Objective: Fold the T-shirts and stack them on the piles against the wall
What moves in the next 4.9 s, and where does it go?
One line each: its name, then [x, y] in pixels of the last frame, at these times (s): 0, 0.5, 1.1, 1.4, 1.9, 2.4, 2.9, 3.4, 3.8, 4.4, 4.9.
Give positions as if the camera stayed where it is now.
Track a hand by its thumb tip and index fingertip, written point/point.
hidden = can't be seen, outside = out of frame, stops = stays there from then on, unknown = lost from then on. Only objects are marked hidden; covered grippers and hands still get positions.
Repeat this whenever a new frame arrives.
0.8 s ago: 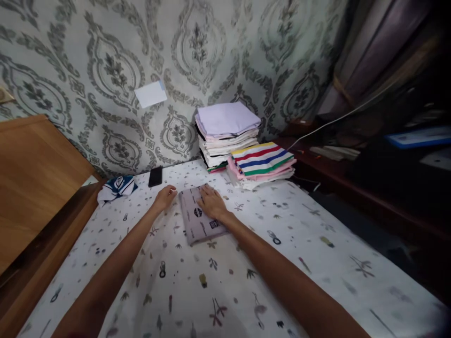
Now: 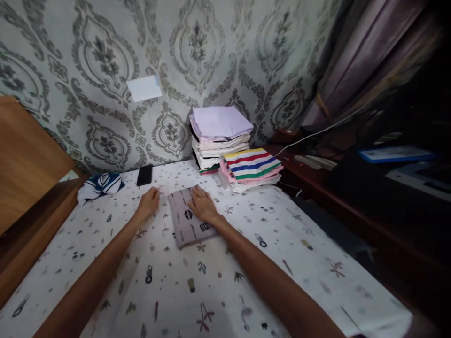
folded mauve printed T-shirt: [192, 217] [196, 216] [223, 195] [252, 159] [252, 164] stops
blue and white Spider T-shirt: [101, 186] [101, 186] [101, 186] [101, 186] [101, 186] [95, 186] [82, 189] [60, 258] outside [91, 337] [163, 250]
left hand: [164, 195]/[162, 198] [187, 228]/[187, 230] [201, 191]/[197, 187] [232, 155]/[226, 153] [204, 181]/[202, 179] [95, 193]/[97, 187] [95, 193]/[103, 190] [95, 275]/[94, 245] [72, 292]/[81, 285] [32, 230]/[43, 221] [109, 223]/[112, 215]
right hand: [189, 202]/[191, 192] [193, 196]/[194, 191] [255, 183]/[254, 175] [280, 158]/[284, 151] [236, 166]/[240, 156] [232, 170]/[234, 165] [148, 220]/[150, 204] [87, 273]/[89, 272] outside [192, 197]/[199, 197] [197, 216]/[188, 204]

